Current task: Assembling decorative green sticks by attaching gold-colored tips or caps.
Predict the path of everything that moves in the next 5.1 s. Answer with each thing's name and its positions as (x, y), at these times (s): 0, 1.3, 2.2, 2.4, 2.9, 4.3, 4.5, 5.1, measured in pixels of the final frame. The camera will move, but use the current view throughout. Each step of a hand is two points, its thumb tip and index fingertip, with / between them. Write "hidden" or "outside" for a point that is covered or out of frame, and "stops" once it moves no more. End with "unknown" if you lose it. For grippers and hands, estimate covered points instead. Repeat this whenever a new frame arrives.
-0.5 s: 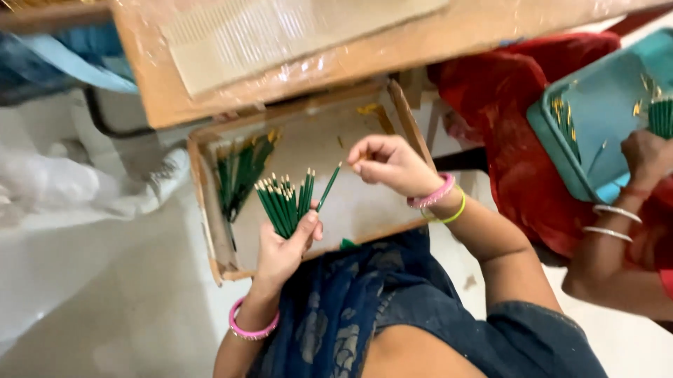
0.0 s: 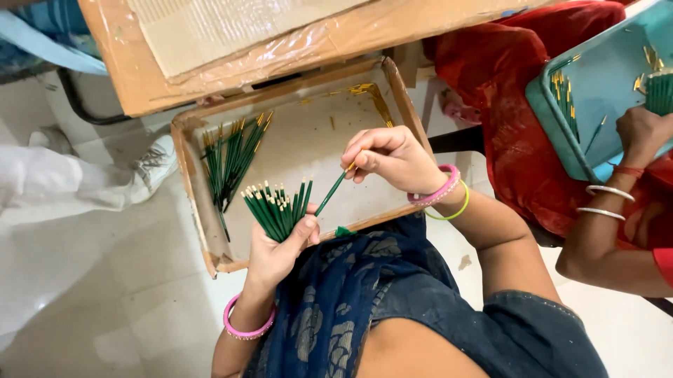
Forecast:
bundle of green sticks: (279, 214) (203, 193) (267, 205) (274, 208) (272, 181) (271, 199) (273, 200) (297, 210)
single green stick: hidden hidden (313, 184) (320, 191) (281, 157) hidden hidden hidden
single green stick: hidden hidden (301, 179) (310, 184) hidden (313, 172) (316, 175) (319, 171)
small gold cap: hidden hidden (330, 153) (332, 172) (286, 143) hidden hidden hidden
left hand: (311, 219)/(315, 210) (229, 190)/(236, 191) (299, 208)/(309, 204) (306, 214)/(316, 209) (274, 194)/(272, 178) (299, 206)/(306, 187) (302, 208)/(309, 190) (304, 210)/(306, 194)
right hand: (360, 158)/(348, 161) (337, 102)/(325, 94) (340, 151)/(329, 149) (338, 162)/(328, 164) (316, 142)/(310, 134) (345, 134)/(333, 134) (346, 134)/(336, 135) (328, 150)/(328, 156)

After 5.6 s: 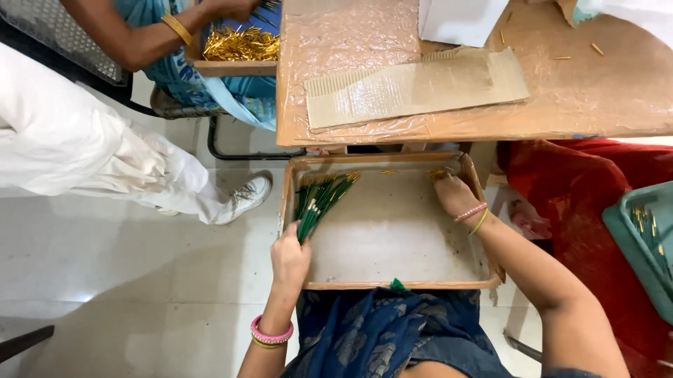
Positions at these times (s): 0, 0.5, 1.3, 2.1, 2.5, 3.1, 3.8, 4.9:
bundle of green sticks: (308, 222) (316, 229) (316, 230) (343, 233) (346, 239) (357, 246) (319, 231) (343, 225)
single green stick: hidden hidden (333, 226) (385, 229) (390, 237) (393, 246) hidden hidden
small gold cap: hidden hidden hidden (416, 205) (412, 219) (413, 231) hidden hidden
left hand: (307, 234)/(304, 225) (334, 243)/(336, 246) (333, 241)/(337, 234) (367, 243)/(374, 236) (372, 250)/(380, 244) (380, 256)/(386, 251) (331, 236)/(335, 240) (352, 235)/(351, 232)
right hand: (443, 190)/(443, 190) (441, 197)/(439, 191) (423, 195)/(423, 191) (426, 202)/(415, 200) (422, 214)/(412, 214) (407, 229)/(405, 235) (441, 197)/(442, 194) (424, 203)/(416, 196)

